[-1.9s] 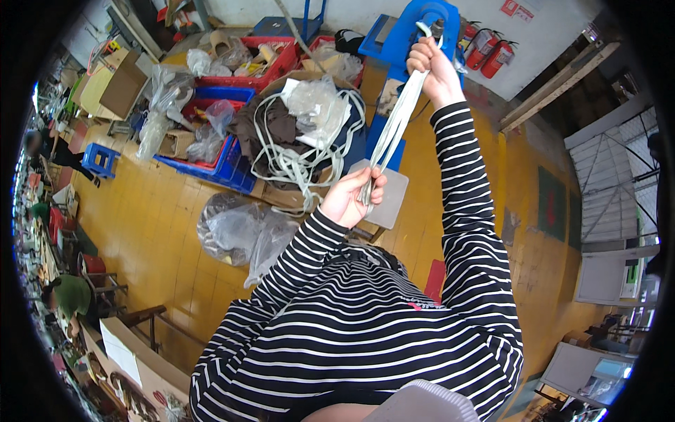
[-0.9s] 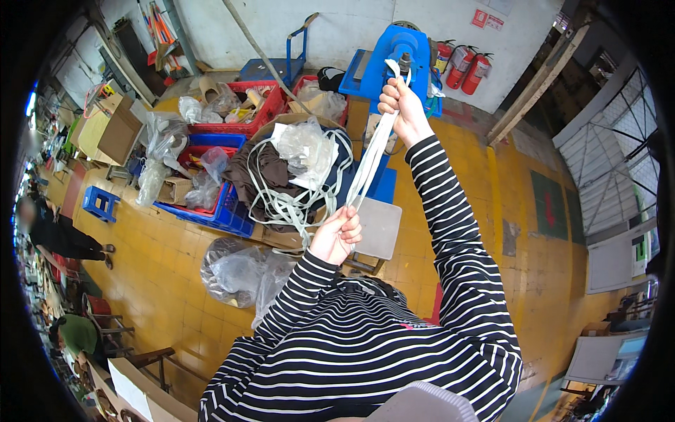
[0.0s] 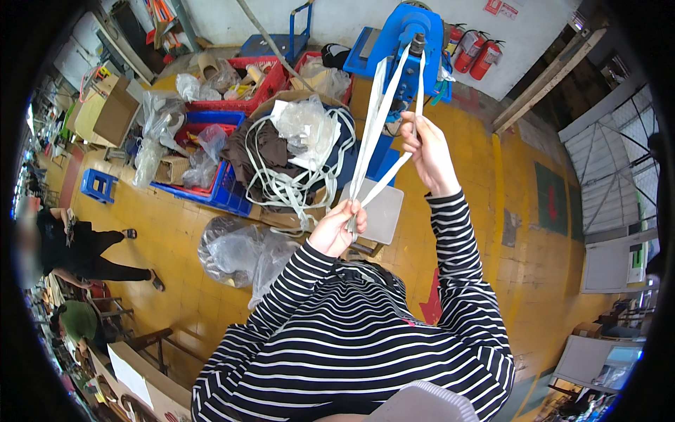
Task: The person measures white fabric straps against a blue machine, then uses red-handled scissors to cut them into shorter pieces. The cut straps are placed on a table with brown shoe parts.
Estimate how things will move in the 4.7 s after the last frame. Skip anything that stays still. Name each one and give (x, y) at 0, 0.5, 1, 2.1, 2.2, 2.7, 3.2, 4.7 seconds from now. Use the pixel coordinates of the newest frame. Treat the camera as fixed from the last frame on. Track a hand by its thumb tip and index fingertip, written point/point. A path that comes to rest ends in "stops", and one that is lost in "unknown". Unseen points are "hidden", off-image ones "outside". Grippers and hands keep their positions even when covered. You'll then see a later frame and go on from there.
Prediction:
long white fabric strap: (372, 135) (384, 137) (383, 144) (399, 146) (400, 144) (397, 150) (399, 161) (374, 151)
left hand: (351, 203)/(353, 213) (364, 205)/(370, 217) (359, 203)/(366, 213) (293, 132)/(292, 135) (292, 130)/(288, 132) (383, 200)/(393, 199) (365, 190)/(373, 199) (343, 202)/(342, 222)
right hand: (420, 117)/(402, 116) (373, 165)/(367, 172) (377, 193)/(363, 195) (389, 214)/(381, 215) (388, 214)/(380, 215) (385, 213)/(379, 208) (387, 219)/(377, 220) (530, 92)/(527, 110)

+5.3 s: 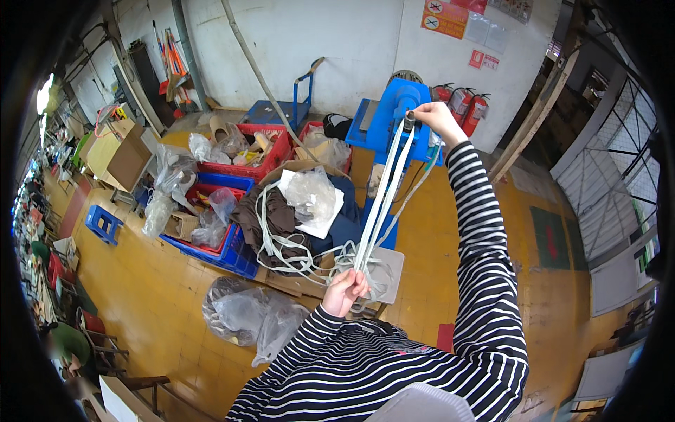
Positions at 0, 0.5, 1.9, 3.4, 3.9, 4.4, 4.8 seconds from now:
long white fabric strap: (380, 206) (387, 219) (380, 209) (372, 216) (378, 201) (384, 203) (387, 198)
left hand: (352, 268)/(356, 284) (368, 287)/(382, 293) (352, 270)/(356, 290) (348, 268)/(348, 281) (341, 260)/(345, 282) (347, 270)/(355, 288) (353, 269)/(372, 274)
right hand: (408, 111)/(413, 117) (382, 307)/(384, 299) (435, 169)/(437, 182) (509, 217)/(508, 226) (404, 114)/(405, 110) (415, 251)/(415, 247) (368, 298)/(386, 283)

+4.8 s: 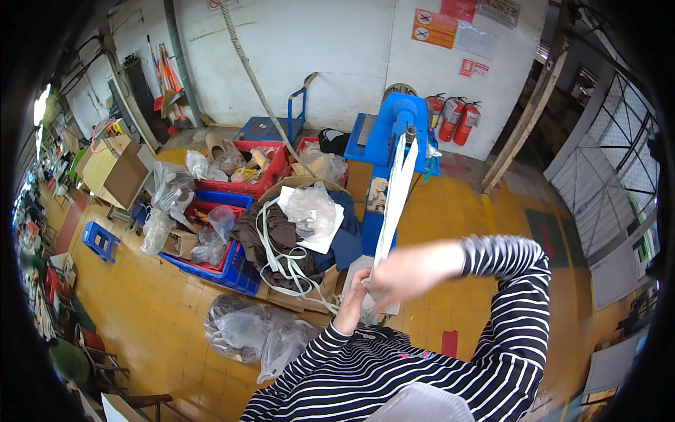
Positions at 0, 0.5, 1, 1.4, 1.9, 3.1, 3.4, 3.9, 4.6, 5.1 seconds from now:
long white fabric strap: (392, 211) (387, 209) (387, 215) (390, 222) (389, 222) (347, 234) (368, 230) (381, 215) (387, 213) (402, 213)
left hand: (361, 282)/(380, 285) (364, 284)/(375, 285) (360, 286)/(371, 295) (366, 291)/(376, 301) (374, 298)/(377, 294) (338, 272)/(343, 271) (351, 278)/(356, 284) (358, 279)/(359, 291) (348, 279)/(359, 300) (386, 297)/(401, 298)
right hand: (380, 309)/(396, 294) (385, 114)/(394, 118) (428, 200)/(430, 206) (399, 311)/(398, 302) (361, 347)/(367, 340) (555, 344)/(566, 317) (395, 310)/(397, 267) (483, 170)/(482, 168) (431, 164)/(429, 161) (396, 320)/(394, 312)

